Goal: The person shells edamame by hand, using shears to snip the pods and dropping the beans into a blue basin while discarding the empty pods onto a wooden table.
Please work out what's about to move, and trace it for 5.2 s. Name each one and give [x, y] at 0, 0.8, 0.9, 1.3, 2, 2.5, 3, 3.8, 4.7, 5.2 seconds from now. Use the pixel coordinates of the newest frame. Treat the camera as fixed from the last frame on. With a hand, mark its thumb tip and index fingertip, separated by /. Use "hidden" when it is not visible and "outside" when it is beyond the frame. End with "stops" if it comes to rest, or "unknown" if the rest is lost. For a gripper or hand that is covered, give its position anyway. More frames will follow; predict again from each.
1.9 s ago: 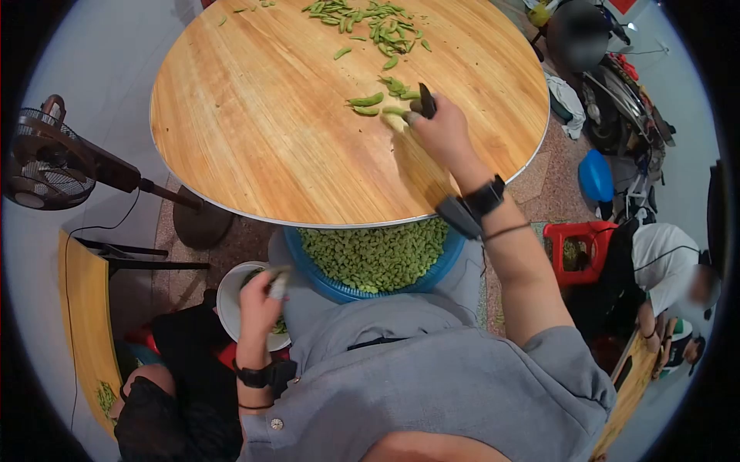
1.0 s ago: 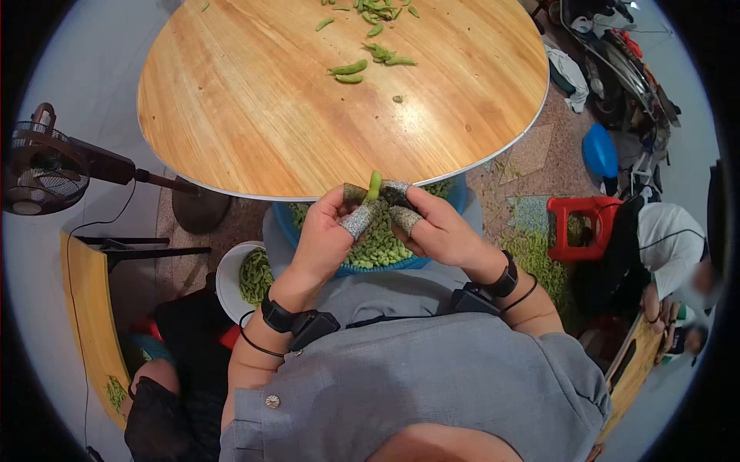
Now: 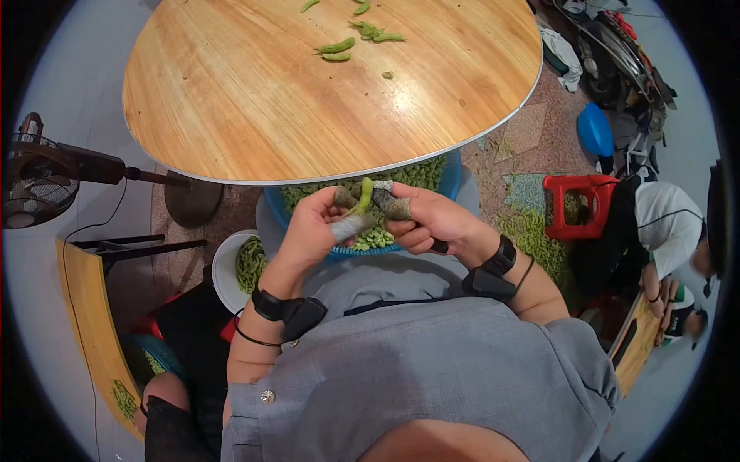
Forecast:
small black shears: [384, 201] [379, 214] [381, 217] [383, 217] [386, 194] [376, 204] [392, 141] [471, 78] [389, 176] [387, 185]
green edamame pod: [364, 196] [360, 204] [363, 209] [362, 215] [362, 212] [362, 213] [309, 210] hidden hidden hidden
green edamame pod: [390, 38] [390, 38] [390, 38] [390, 38] [390, 38] [390, 38] [390, 38] [390, 38] [348, 167] [361, 180]
left hand: [359, 210]/[362, 203] [352, 220]/[356, 224] [352, 228]/[352, 223] [349, 226]/[360, 220] [349, 221]/[359, 213] [357, 214]/[367, 209] [304, 222]/[309, 210] [243, 252]/[238, 239] [347, 184]/[357, 176] [357, 204]/[363, 196]
right hand: [392, 212]/[371, 202] [389, 224]/[371, 212] [387, 228]/[371, 217] [386, 222]/[371, 218] [380, 208]/[383, 201] [372, 217]/[383, 204] [389, 149]/[391, 138] [470, 90]/[474, 84] [384, 196]/[373, 162] [400, 210]/[373, 195]

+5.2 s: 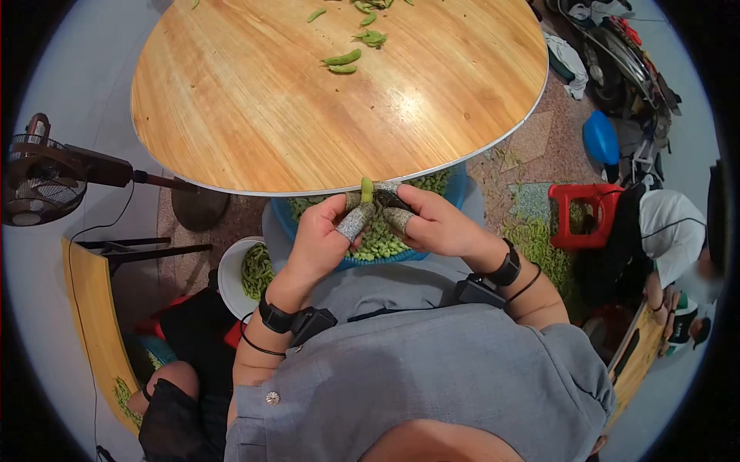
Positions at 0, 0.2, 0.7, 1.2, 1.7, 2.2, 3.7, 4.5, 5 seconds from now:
small black shears: [391, 200] [388, 203] [384, 211] [392, 212] [378, 220] [385, 211] [406, 50] [420, 82] [422, 148]
green edamame pod: [367, 192] [367, 199] [360, 208] [373, 227] [359, 235] [371, 234] hidden hidden hidden
green edamame pod: hidden hidden hidden hidden hidden hidden [388, 75] [405, 87] [400, 149]
green edamame pod: hidden hidden hidden hidden hidden hidden hidden [394, 92] [394, 108]
left hand: [362, 217]/[367, 210] [365, 221]/[361, 211] [356, 218]/[352, 216] [368, 251]/[381, 247] [348, 247]/[354, 248] [370, 243]/[373, 250] [266, 246]/[259, 247] [341, 221]/[339, 211] [385, 149]/[386, 141]
right hand: [404, 225]/[378, 209] [400, 220]/[372, 203] [391, 228]/[365, 212] [392, 233]/[391, 210] [383, 223]/[384, 208] [375, 222]/[375, 227] [398, 64]/[407, 63] [398, 96]/[420, 97] [407, 165]/[407, 151]

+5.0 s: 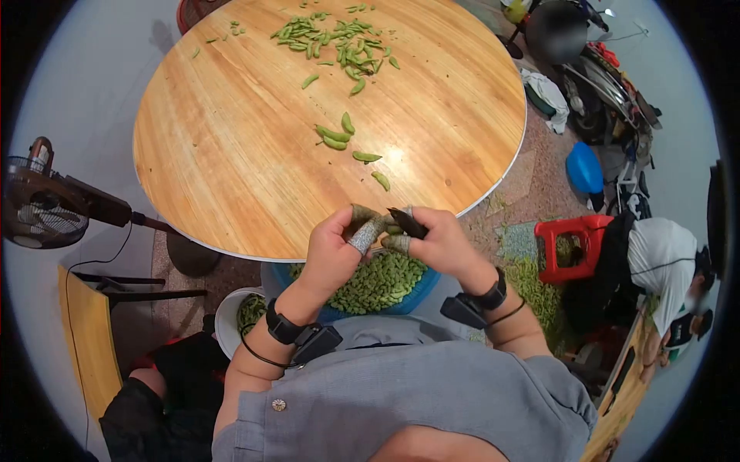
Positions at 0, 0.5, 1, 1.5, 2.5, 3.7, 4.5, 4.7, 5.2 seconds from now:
small black shears: [406, 223] [406, 238] [392, 258] [385, 262] [382, 267] [393, 262] [355, 113] [347, 112] [376, 258]
green edamame pod: [386, 225] [381, 256] [372, 256] [367, 261] [363, 261] [314, 296] hidden hidden hidden
green edamame pod: [347, 122] [347, 122] [347, 122] [347, 122] [347, 122] [347, 122] [347, 122] [336, 120] [361, 286]
left hand: [373, 227]/[374, 218] [375, 264]/[380, 261] [362, 265]/[370, 264] [353, 266]/[356, 264] [354, 275]/[352, 266] [307, 301]/[307, 301] [269, 316]/[264, 309] [275, 316]/[272, 308] [351, 291]/[358, 287]
right hand: [393, 239]/[392, 225] [393, 255]/[390, 244] [403, 281]/[381, 256] [393, 280]/[366, 256] [386, 280]/[370, 274] [384, 268]/[388, 259] [352, 130]/[362, 125] [346, 129]/[358, 125] [370, 278]/[365, 270]

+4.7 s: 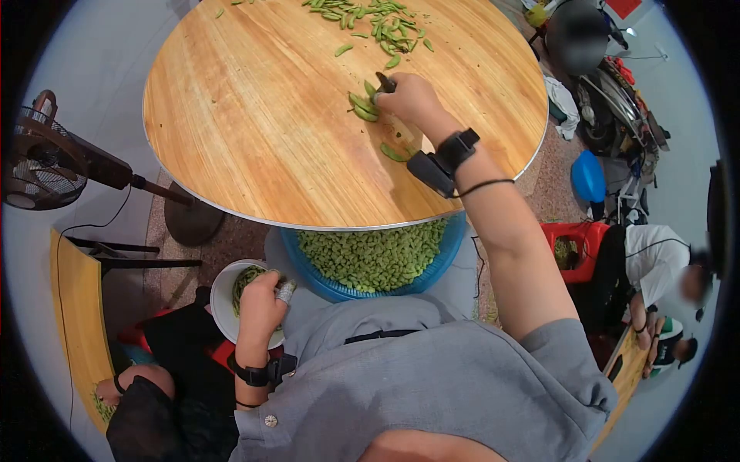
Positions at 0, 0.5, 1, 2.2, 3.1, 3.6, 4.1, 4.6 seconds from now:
small black shears: [385, 83] [410, 230] [407, 251] [402, 248] [391, 250] [392, 248] [406, 149] [323, 262]
green edamame pod: [371, 90] [390, 259] [382, 238] [378, 240] [378, 262] [371, 256] [375, 249] [312, 263]
green edamame pod: [392, 152] [392, 152] [392, 152] [392, 152] [392, 152] [392, 152] [396, 156] [315, 268]
left hand: [287, 288]/[284, 280] [382, 263]/[389, 260] [377, 257]/[386, 246] [371, 251]/[374, 243] [365, 278]/[376, 274] [358, 266]/[367, 261] [363, 255]/[368, 252] [311, 245]/[329, 238]
right hand: [383, 100]/[393, 98] [403, 251]/[397, 243] [417, 269]/[396, 250] [403, 264]/[384, 251] [393, 267]/[401, 249] [400, 259]/[401, 246] [401, 159]/[412, 147] [337, 264]/[336, 251]

